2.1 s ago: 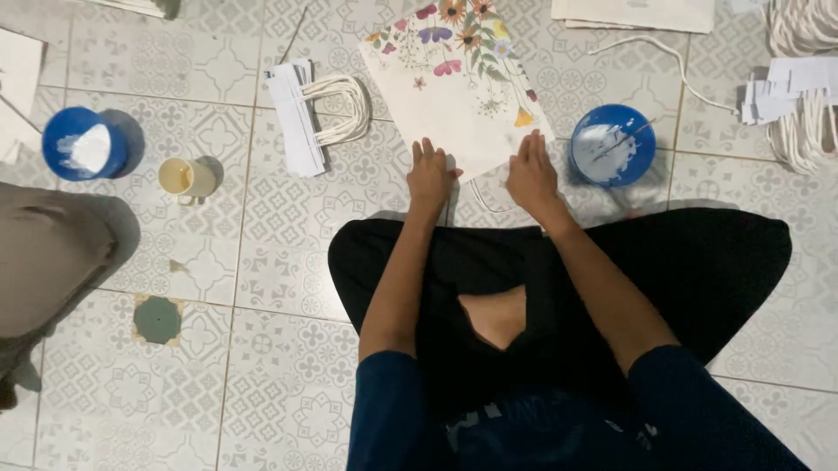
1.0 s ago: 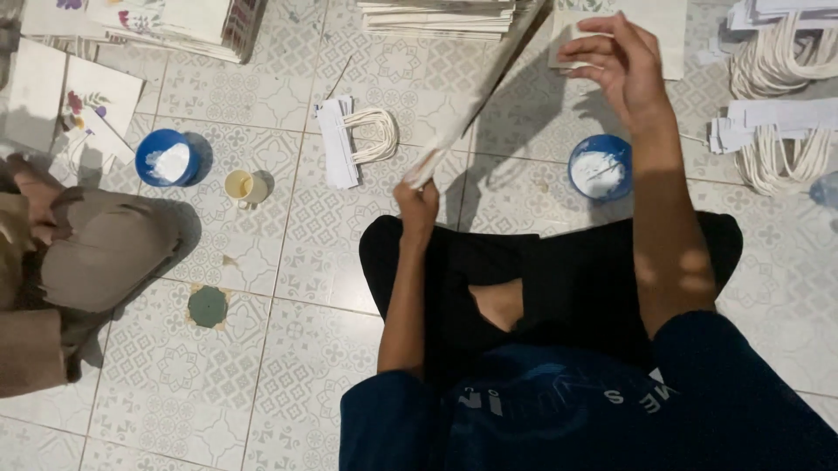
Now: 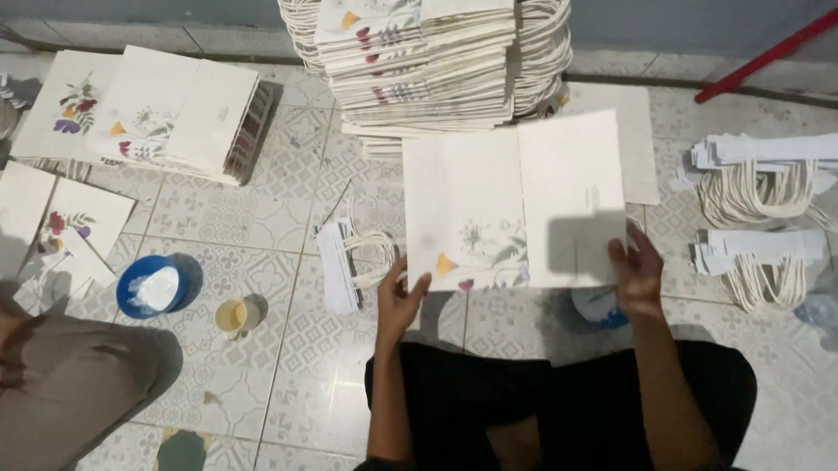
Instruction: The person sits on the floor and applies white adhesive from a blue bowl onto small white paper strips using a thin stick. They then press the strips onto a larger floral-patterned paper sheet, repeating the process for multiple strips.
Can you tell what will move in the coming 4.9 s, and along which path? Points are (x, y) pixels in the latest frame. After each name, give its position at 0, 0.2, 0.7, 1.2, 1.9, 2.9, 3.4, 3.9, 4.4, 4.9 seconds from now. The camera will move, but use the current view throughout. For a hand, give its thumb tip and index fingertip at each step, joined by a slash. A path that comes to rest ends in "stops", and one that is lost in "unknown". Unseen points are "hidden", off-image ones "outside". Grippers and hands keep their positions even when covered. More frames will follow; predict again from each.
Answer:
floral paper bag with rope handles: (513, 203) (493, 48) outside (431, 21) hidden hidden hidden hidden hidden hidden
floral paper bag without handles: (615, 124) (615, 124) (615, 124) (615, 124) (615, 124) (696, 207) (634, 352) (552, 278) (465, 252) (457, 243)
left hand: (426, 276)/(413, 256) (383, 153)/(357, 131) (344, 26)/(327, 17) (346, 51)/(312, 35) (552, 230)/(544, 214) (506, 251)/(495, 239) (468, 285)/(467, 269) (476, 306)/(458, 281) (419, 299)/(401, 291) (427, 307)/(413, 289)
right hand: (610, 243)/(626, 225) (609, 111)/(634, 75) (510, 4)/outside (503, 28)/(518, 20) (651, 231)/(654, 222) (692, 242)/(681, 234) (668, 330)/(650, 323) (574, 313)/(579, 296) (509, 323)/(516, 325) (498, 322)/(510, 302)

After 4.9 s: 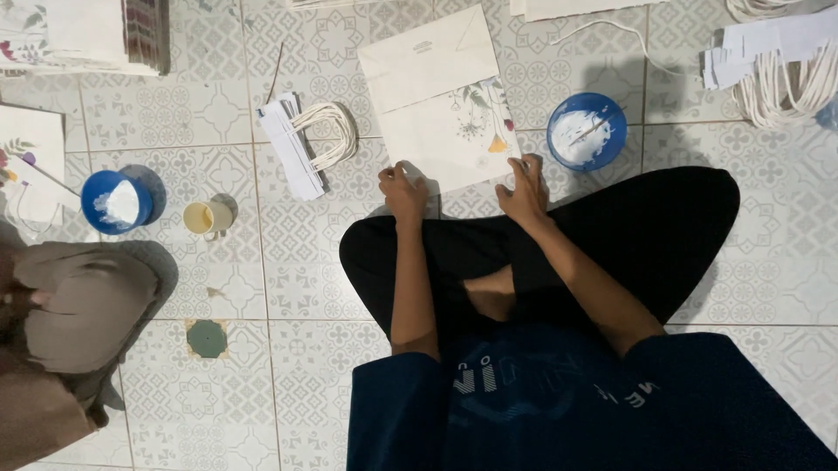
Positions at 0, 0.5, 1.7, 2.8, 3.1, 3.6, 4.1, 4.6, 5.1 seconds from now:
floral paper bag without handles: (440, 99) (436, 99) (443, 82) (443, 82) (443, 82) (442, 91) stops
white paper strip with rope handle: hidden hidden (321, 92) (459, 103) (451, 95) (399, 97) (456, 141) (473, 140) (463, 134)
thin glue stick: (592, 128) (592, 128) (592, 128) (592, 128) (592, 128) (592, 128) (592, 128) (600, 124) (613, 107)
left hand: (420, 181)/(401, 164) (304, 156)/(285, 148) (330, 126)/(304, 105) (444, 127)/(421, 102) (435, 117)/(418, 99) (395, 123)/(372, 118) (418, 175)/(425, 169) (443, 163)/(451, 164) (436, 158)/(434, 161)
right hand: (498, 185)/(510, 159) (473, 173)/(475, 165) (421, 107)/(414, 112) (479, 137)/(485, 115) (475, 121)/(478, 100) (500, 147)/(494, 129) (603, 106)/(618, 89) (615, 105)/(623, 103) (636, 92)/(643, 92)

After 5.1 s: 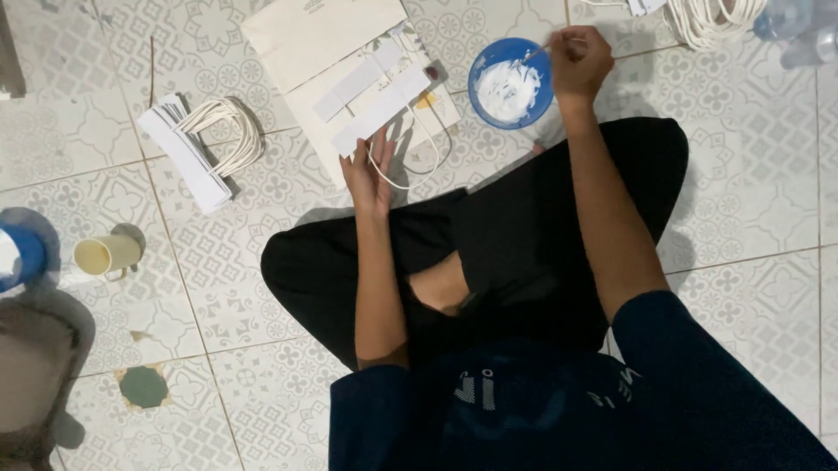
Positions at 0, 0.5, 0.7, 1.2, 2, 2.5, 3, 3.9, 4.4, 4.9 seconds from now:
white paper strip with rope handle: (382, 111) (381, 104) (382, 101) (393, 99) (426, 110) stops
thin glue stick: (534, 55) (511, 69) (505, 77) (517, 58) (437, 97) (432, 100) (435, 97) stops
left hand: (359, 143)/(359, 147) (362, 142)/(343, 145) (359, 137)/(363, 137) (372, 135)/(368, 129) (417, 137)/(408, 129) (418, 138)/(407, 130) (417, 139)/(401, 130) (416, 139)/(403, 131) (411, 136)/(405, 131) (409, 136)/(395, 134)
right hand: (554, 34)/(561, 33) (527, 47)/(533, 44) (516, 56)/(522, 54) (543, 37)/(543, 31) (462, 73)/(461, 68) (455, 77)/(456, 70) (458, 76)/(457, 69) (459, 75)/(459, 68) (463, 73)/(465, 63) (468, 70)/(470, 58)

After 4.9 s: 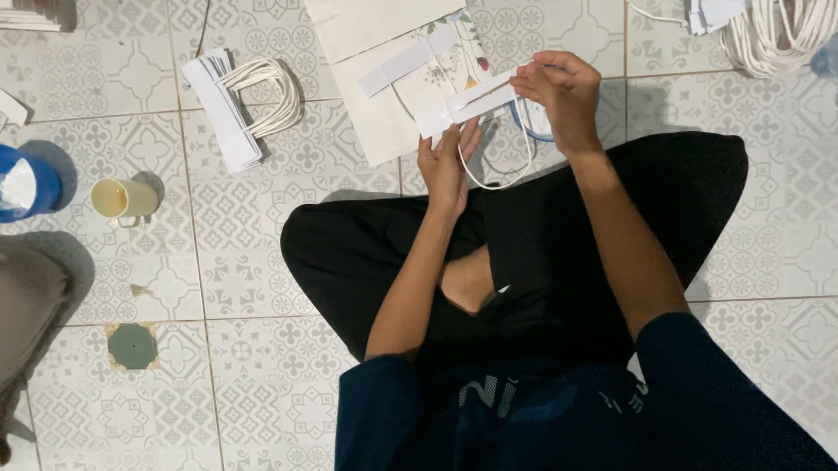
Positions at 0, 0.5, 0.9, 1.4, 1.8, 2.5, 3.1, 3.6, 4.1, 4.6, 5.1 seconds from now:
thin glue stick: (487, 93) (493, 90) (499, 86) (509, 83) (516, 80) (599, 64) (595, 73) (590, 78) (535, 77) stops
right hand: (529, 69)/(531, 59) (533, 69)/(539, 57) (540, 67)/(546, 53) (547, 67)/(555, 48) (553, 67)/(561, 48) (649, 34)/(647, 39) (597, 54)/(592, 44) (615, 52)/(622, 40) (572, 58)/(576, 45) (562, 59)/(567, 45) (565, 60)/(572, 42)

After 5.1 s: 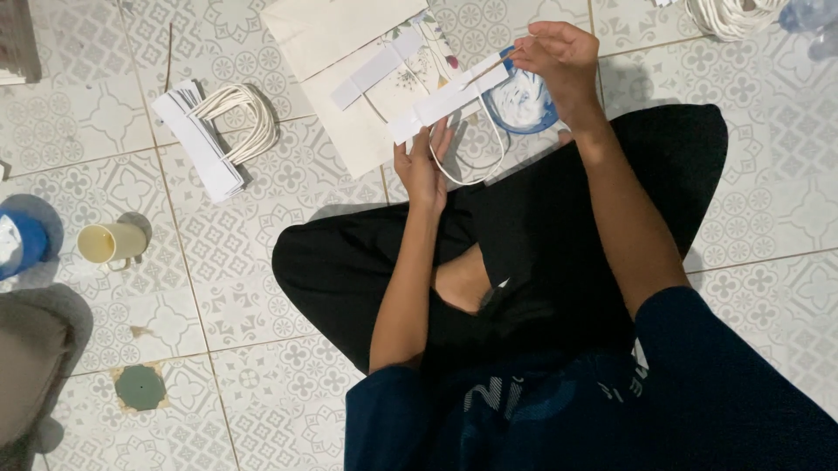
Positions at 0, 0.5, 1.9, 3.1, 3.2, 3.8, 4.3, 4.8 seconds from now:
thin glue stick: (492, 68) (497, 66) (508, 57) (479, 70) (474, 71) (437, 100) (441, 97) (472, 74)
left hand: (424, 133)/(403, 137) (424, 133)/(412, 133) (421, 134)/(409, 135) (422, 135)/(401, 138) (422, 133)/(399, 140) (431, 133)/(420, 131) (428, 133)/(405, 137) (423, 132)/(413, 130)
right hand: (524, 48)/(528, 29) (528, 48)/(533, 28) (542, 35)/(550, 15) (513, 48)/(518, 26) (508, 51)/(511, 29) (464, 80)/(463, 65) (475, 78)/(470, 62) (506, 52)/(508, 27)

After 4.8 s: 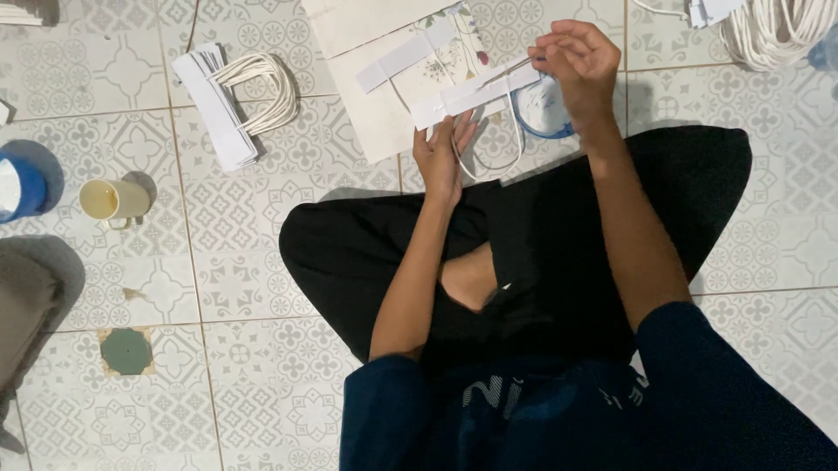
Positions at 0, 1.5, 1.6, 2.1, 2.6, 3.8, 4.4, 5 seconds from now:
white paper strip with rope handle: (474, 94) (445, 127) stops
thin glue stick: (508, 69) (458, 81) (456, 81) (461, 83) (463, 85) (462, 83) (462, 86) (464, 90)
left hand: (449, 122)/(436, 120) (421, 120)/(414, 107) (422, 120)/(417, 110) (421, 121)/(417, 108) (417, 122)/(417, 107) (423, 123)/(420, 111) (422, 123)/(419, 109) (417, 122)/(415, 106)
right hand: (547, 51)/(552, 26) (493, 52)/(498, 34) (492, 52)/(497, 34) stops

